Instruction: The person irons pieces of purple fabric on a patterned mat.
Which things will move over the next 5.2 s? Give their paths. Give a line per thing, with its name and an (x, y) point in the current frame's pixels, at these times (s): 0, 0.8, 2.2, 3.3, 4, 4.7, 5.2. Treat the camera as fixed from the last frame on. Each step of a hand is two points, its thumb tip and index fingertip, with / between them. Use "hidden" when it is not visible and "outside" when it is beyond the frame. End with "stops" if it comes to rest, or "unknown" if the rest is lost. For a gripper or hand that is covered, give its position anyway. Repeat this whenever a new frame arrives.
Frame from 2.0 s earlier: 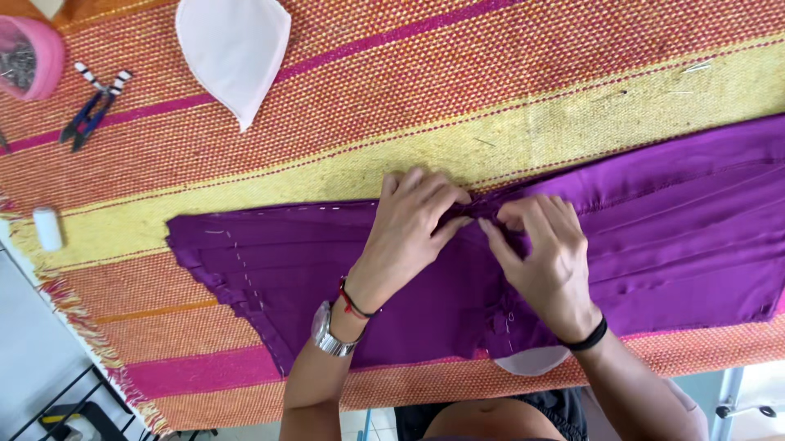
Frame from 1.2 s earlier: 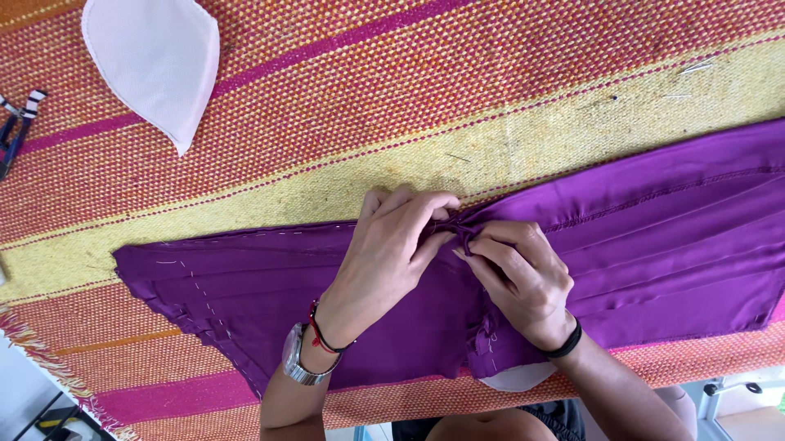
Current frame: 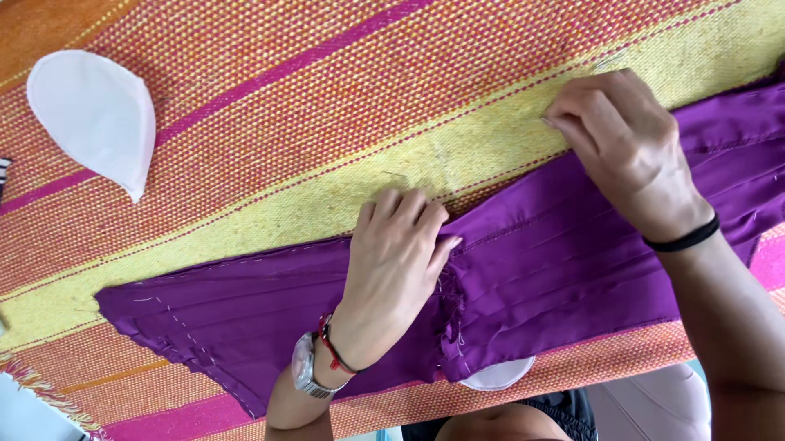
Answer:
purple pleated fabric garment: (451, 300) (449, 294) (453, 300) (464, 302) (477, 296) stops
metal sewing pin: (543, 119) (464, 214) (466, 220) hidden hidden hidden hidden
metal sewing pin: (590, 92) (590, 92) (590, 92) (602, 97) (562, 181) (560, 178) (556, 179)
left hand: (452, 240)/(434, 216) (454, 226)/(436, 228) (444, 230)/(450, 223) (530, 212)/(517, 187) (549, 186)/(541, 184) stops
right hand: (551, 106)/(563, 112) (490, 216)/(473, 208) (481, 219)/(478, 216) (600, 91)/(623, 90) (569, 188)/(573, 174) (569, 177)/(574, 170) (566, 182)/(567, 178)

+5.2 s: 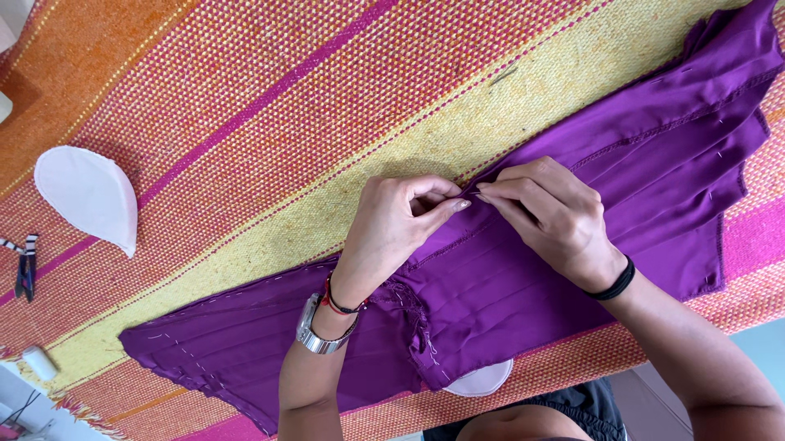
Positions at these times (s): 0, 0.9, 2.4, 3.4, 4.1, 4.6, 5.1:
purple pleated fabric garment: (412, 312) (412, 314) (415, 317) (416, 314) (424, 315) (430, 311) (432, 308)
metal sewing pin: (503, 77) (503, 77) hidden (538, 58) (551, 43) (594, 48) (556, 154)
left hand: (470, 204)/(463, 202) (462, 207)/(465, 196) (467, 223)/(466, 183) (479, 211)/(480, 178) (500, 196)/(494, 172) (533, 155)/(533, 148) (524, 151)/(535, 149)
right hand: (485, 193)/(484, 189) (487, 193)/(481, 192) (504, 88)/(518, 50) (533, 54)/(540, 46) (570, 25)/(539, 27) (599, 40)/(598, 43) (572, 151)/(559, 147)

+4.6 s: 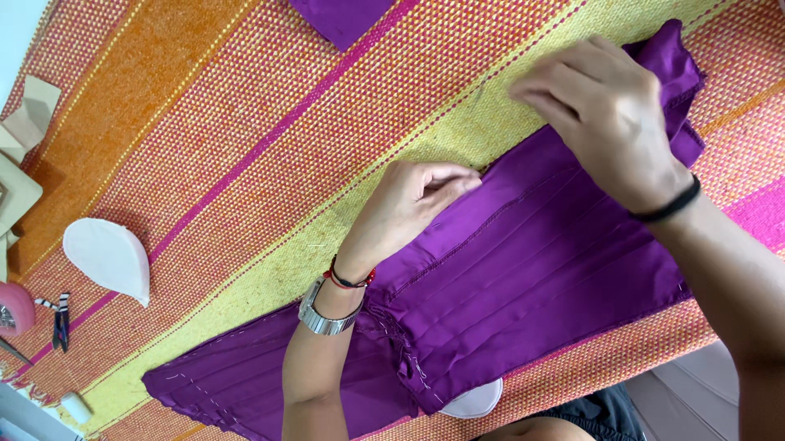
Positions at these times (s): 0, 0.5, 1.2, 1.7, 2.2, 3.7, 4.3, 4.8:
metal sewing pin: (510, 94) (498, 186) (490, 180) (486, 177) (493, 179) hidden hidden hidden
metal sewing pin: (478, 94) (478, 94) (478, 94) (478, 94) (478, 94) (485, 88) (500, 95) (554, 142)
left hand: (476, 189)/(483, 180) (470, 185)/(483, 181) (488, 202)/(479, 189) (485, 196)/(480, 189) (489, 201)/(482, 185) (479, 210)/(482, 179) (494, 196)/(496, 183) (541, 166)/(540, 140)
right hand: (515, 87)/(516, 89) (513, 182)/(502, 179) (502, 176)/(497, 172) (510, 179)/(497, 174) (515, 186)/(500, 178) (483, 86)/(495, 81) (532, 77)/(522, 102) (562, 149)/(561, 143)

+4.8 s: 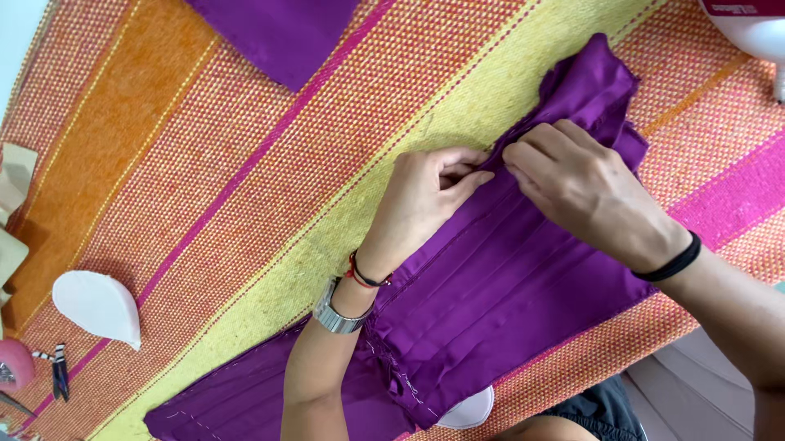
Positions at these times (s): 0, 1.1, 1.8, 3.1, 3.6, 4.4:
left hand: (493, 180)/(491, 155) (495, 174)/(493, 166) (496, 177)/(494, 166) (490, 178)/(502, 157) (485, 177)/(493, 153) (549, 100)/(558, 92)
right hand: (512, 162)/(510, 156) (520, 151)/(519, 146) (514, 155)/(510, 152) (563, 124)/(507, 106) (554, 117)/(569, 87) (590, 141)/(603, 148)

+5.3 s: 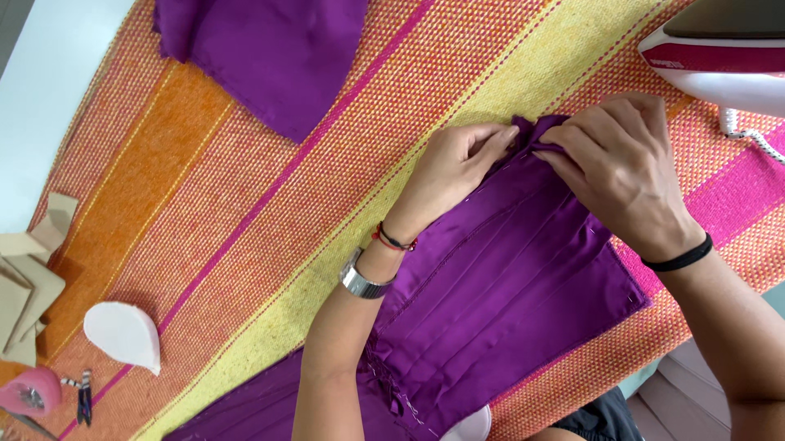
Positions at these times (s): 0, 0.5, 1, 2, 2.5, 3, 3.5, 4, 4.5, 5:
purple pleated fabric garment: (386, 380) (384, 374) (384, 374) (378, 376) (379, 376) (364, 383) stops
metal sewing pin: hidden hidden hidden hidden (291, 273) (242, 395) stops
left hand: (515, 135)/(497, 168) (405, 244)/(424, 230) (312, 340)/(319, 346) (257, 401)/(257, 379) (274, 391)/(273, 371) (254, 387)/(257, 385) (258, 386)/(260, 383) stops
right hand: (535, 146)/(550, 139) (527, 174)/(527, 155) (418, 169)/(428, 158) (367, 226)/(361, 223) (304, 254)/(305, 255) (267, 379)/(266, 381) (271, 373)/(269, 380) (273, 373)/(273, 378) (269, 374)/(268, 378) (266, 378)/(266, 375)

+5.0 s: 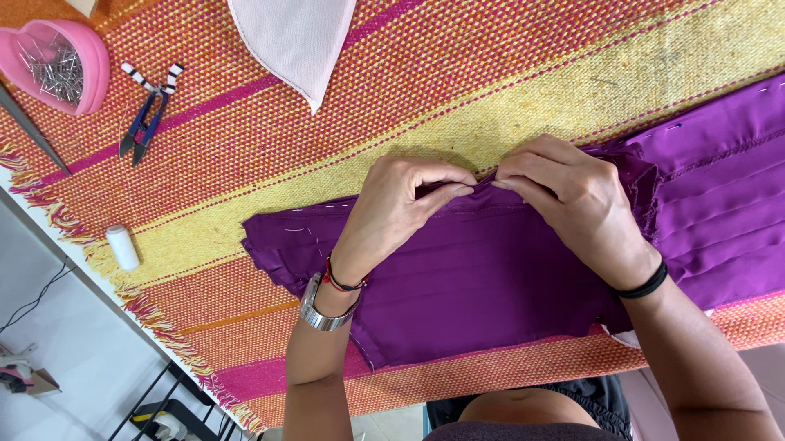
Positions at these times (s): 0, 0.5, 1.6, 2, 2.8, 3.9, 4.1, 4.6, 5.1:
left hand: (470, 191)/(478, 183) (471, 193)/(477, 184) (471, 194)/(471, 189) (469, 193)/(472, 191) (471, 193)/(473, 192) (468, 191)/(475, 186) (467, 193)/(474, 188) (470, 189)/(472, 189) (417, 210)/(420, 195)
right hand: (500, 178)/(497, 175) (504, 181)/(498, 174) (494, 189)/(498, 191) (498, 192)/(502, 194) (497, 184)/(492, 181) (498, 182)/(486, 182) (507, 186)/(484, 178) (501, 183)/(478, 179) (493, 183)/(507, 173)

